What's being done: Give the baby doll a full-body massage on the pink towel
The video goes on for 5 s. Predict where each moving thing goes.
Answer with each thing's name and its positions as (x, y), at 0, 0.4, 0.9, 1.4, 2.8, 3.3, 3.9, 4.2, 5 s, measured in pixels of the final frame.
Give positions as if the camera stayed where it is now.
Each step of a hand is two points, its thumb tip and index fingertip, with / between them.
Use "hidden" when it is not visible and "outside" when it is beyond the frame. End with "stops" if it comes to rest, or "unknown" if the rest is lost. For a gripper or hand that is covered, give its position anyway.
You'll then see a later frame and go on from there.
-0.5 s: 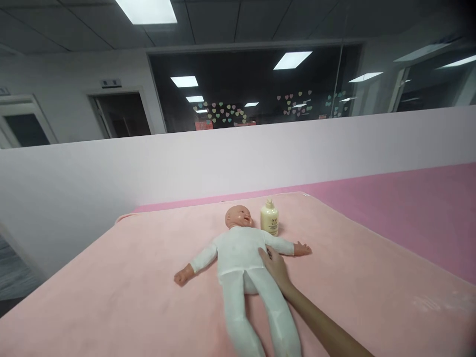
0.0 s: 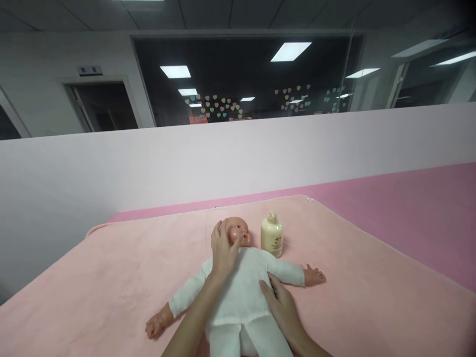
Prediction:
left hand: (238, 235)/(229, 221) (233, 238)/(225, 227) (221, 237)/(214, 231) (223, 237)/(219, 231) (223, 229)/(227, 221) (224, 228)/(227, 221) (223, 231)/(226, 222) (232, 244)/(223, 226) (226, 243)/(222, 229)
right hand: (263, 283)/(260, 272) (263, 284)/(261, 272) (266, 289)/(260, 275) (243, 225)/(240, 227) (241, 226)/(235, 220) (237, 226)/(234, 220) (241, 228)/(235, 221) (238, 235)/(238, 222) (240, 246)/(241, 226)

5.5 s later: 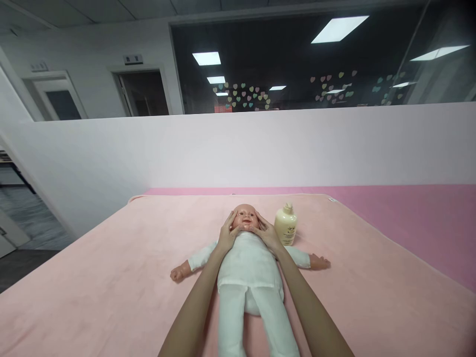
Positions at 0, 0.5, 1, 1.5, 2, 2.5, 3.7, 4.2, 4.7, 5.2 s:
right hand: (251, 228)/(255, 211) (251, 228)/(252, 214) (251, 227)/(256, 210) (250, 228)/(256, 211) (252, 225)/(256, 211) (252, 225)/(256, 211) (253, 224)/(249, 216) (297, 198)/(289, 192) (296, 203)/(286, 197) (298, 192)/(290, 183)

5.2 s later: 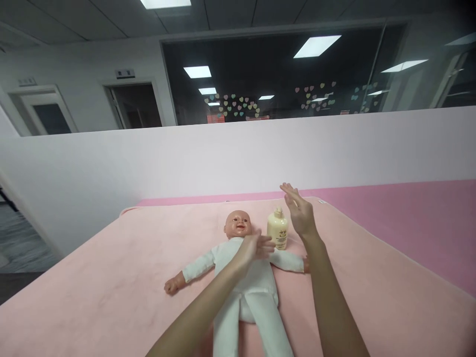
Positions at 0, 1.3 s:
left hand: (258, 229)/(272, 238) (246, 291)/(262, 288)
right hand: (285, 198)/(278, 189) (254, 253)/(253, 241)

